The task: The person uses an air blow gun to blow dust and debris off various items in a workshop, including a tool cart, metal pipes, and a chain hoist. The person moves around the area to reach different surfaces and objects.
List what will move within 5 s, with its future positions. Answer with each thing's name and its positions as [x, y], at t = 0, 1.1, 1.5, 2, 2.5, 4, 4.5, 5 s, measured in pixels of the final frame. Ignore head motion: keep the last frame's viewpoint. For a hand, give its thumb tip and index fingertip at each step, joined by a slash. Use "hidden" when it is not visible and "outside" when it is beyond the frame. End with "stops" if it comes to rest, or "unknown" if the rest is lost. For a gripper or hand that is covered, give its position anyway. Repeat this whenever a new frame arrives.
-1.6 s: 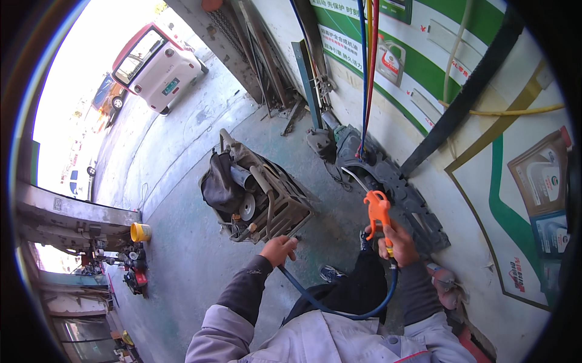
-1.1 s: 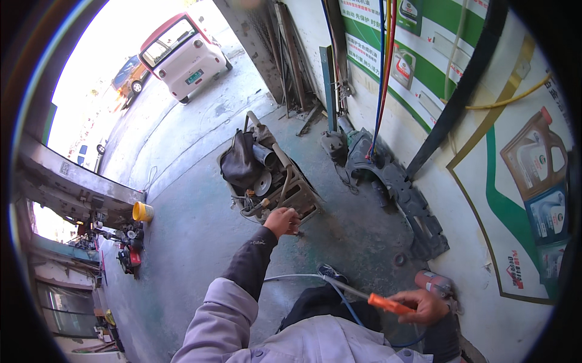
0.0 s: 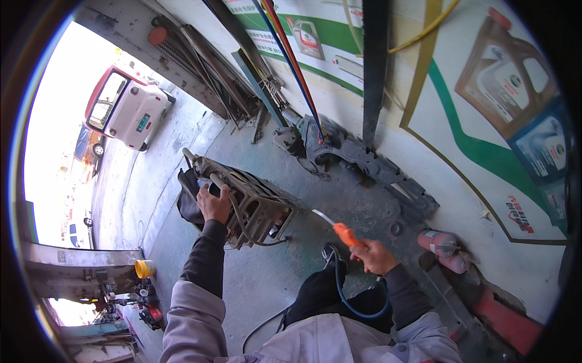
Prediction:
orange air blow gun: [346, 236] [300, 200] [293, 193] [306, 194] [309, 160] [269, 106] [252, 88] [258, 88]
blue air hose: [356, 312] [294, 263] [299, 249] [312, 249] [313, 220] [293, 164] [278, 142] [287, 144]
left hand: [224, 188]/[206, 186] [224, 192]/[208, 181] [223, 191]/[208, 180] [224, 192]/[209, 180] [228, 193]/[210, 180] [239, 188]/[218, 180] stops
right hand: [355, 248]/[352, 249] [298, 201]/[299, 212] [292, 196]/[295, 205] [304, 195]/[305, 206] [305, 164]/[307, 175] [265, 110]/[277, 117] [248, 91]/[261, 96] [255, 93]/[267, 96]

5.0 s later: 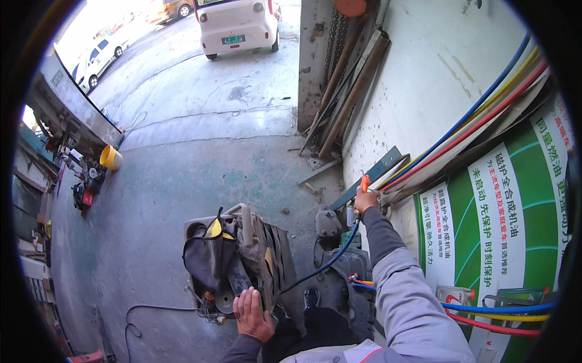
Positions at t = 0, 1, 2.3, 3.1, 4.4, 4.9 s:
orange air blow gun: [365, 183] [363, 173] [367, 168] [370, 169] [356, 184] [356, 181]
blue air hose: [331, 261] [336, 254] [336, 246] [338, 246] [339, 261] [343, 260]
right hand: [358, 186]/[361, 197] [359, 176]/[363, 187] [359, 170]/[359, 184] [363, 171]/[367, 180] [352, 184]/[350, 196] [353, 180]/[352, 194]

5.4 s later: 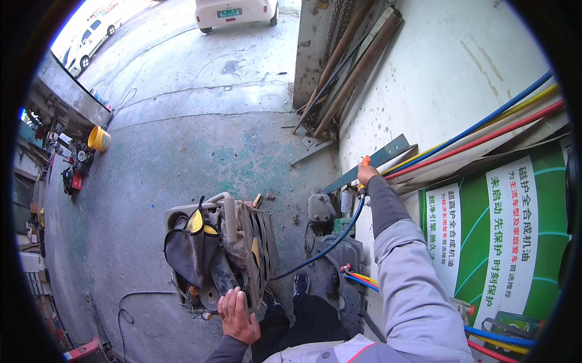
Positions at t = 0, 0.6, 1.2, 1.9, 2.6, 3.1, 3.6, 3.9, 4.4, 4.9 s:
orange air blow gun: [366, 163] [369, 191] [362, 234] [337, 362] outside outside [334, 327] [321, 319] [324, 294] [342, 247]
blue air hose: [335, 244] [338, 265] [319, 301] outside outside outside [278, 352] [265, 358] [276, 344] [311, 308]
metal tool cart loaded with gear: [219, 254] [221, 255] [221, 277] [244, 293] [244, 284] [244, 296] [248, 293] [244, 291] [240, 283] [232, 266]
right hand: [359, 165]/[358, 176] [364, 192]/[360, 206] [358, 238]/[352, 250] outside outside outside [338, 327]/[324, 331] [324, 319]/[311, 324] [329, 294]/[315, 301] [344, 246]/[332, 258]

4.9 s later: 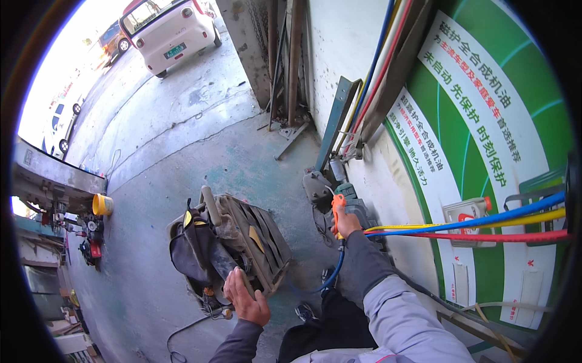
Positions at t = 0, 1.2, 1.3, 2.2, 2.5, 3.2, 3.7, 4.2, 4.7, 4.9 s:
orange air blow gun: [338, 207] [352, 170] [352, 176] [375, 291] [395, 329] outside outside [313, 351] [347, 350] [347, 359]
blue air hose: [330, 279] [343, 252] [344, 256] [332, 351] outside outside outside outside outside outside
metal tool cart loaded with gear: [227, 250] [227, 251] [227, 250] [232, 245] [233, 242] [229, 236] [230, 239] [238, 246] [230, 245] [242, 242]
left hand: [258, 294]/[237, 272] [260, 295]/[239, 272] [260, 294]/[239, 271] [248, 277]/[232, 259] [239, 264]/[224, 244] [230, 243]/[214, 224] [238, 250]/[221, 232] [250, 266]/[232, 248] [273, 290]/[261, 281] [284, 289]/[277, 285]
right hand: [339, 204]/[334, 222] [350, 172]/[354, 187] [351, 177]/[353, 195] [378, 290]/[367, 301] [398, 334]/[384, 333] outside [325, 362]/outside [321, 349]/[307, 351] [343, 350]/[338, 348] [342, 361]/[338, 358]

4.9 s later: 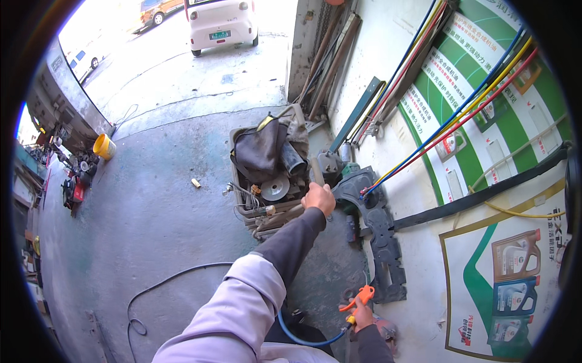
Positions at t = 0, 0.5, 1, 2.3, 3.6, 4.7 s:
orange air blow gun: [362, 297] [364, 314] [341, 315] [208, 251] [309, 103] [310, 133]
blue air hose: [309, 344] [316, 353] [267, 339] [154, 294] [234, 92] [260, 105]
metal tool cart loaded with gear: [277, 171] [300, 189] [307, 202] stops
left hand: [328, 186]/[318, 190] [369, 231]/[350, 215] [221, 347]/[207, 340] [119, 317]/[123, 331] [187, 81]/[180, 89] [233, 80]/[223, 85]
right hand: [359, 297]/[351, 300] [363, 312]/[353, 315] [345, 309]/[334, 313] [212, 244]/[205, 245] [307, 102]/[303, 104] [310, 132]/[306, 134]

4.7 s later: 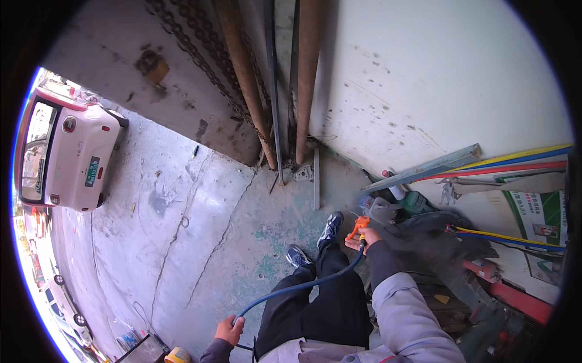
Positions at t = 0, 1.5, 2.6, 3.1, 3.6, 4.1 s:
orange air blow gun: [360, 227] [324, 203] [295, 228] [282, 237] [299, 220] [304, 233]
blue air hose: [298, 287] [315, 272] [286, 270] [281, 266] [285, 264] [297, 268]
short grey metal bar: [316, 179] [316, 179] [345, 184] [352, 182] stops
left hand: [243, 318]/[241, 327] [274, 300]/[272, 301] [281, 300]/[281, 300] [281, 287]/[276, 293] [277, 290]/[269, 295] [295, 286]/[286, 294]
right hand: [360, 227]/[355, 230] [322, 210]/[318, 212] [342, 220]/[348, 220] [335, 245]/[338, 251] [362, 244]/[362, 248] [337, 242]/[340, 244]

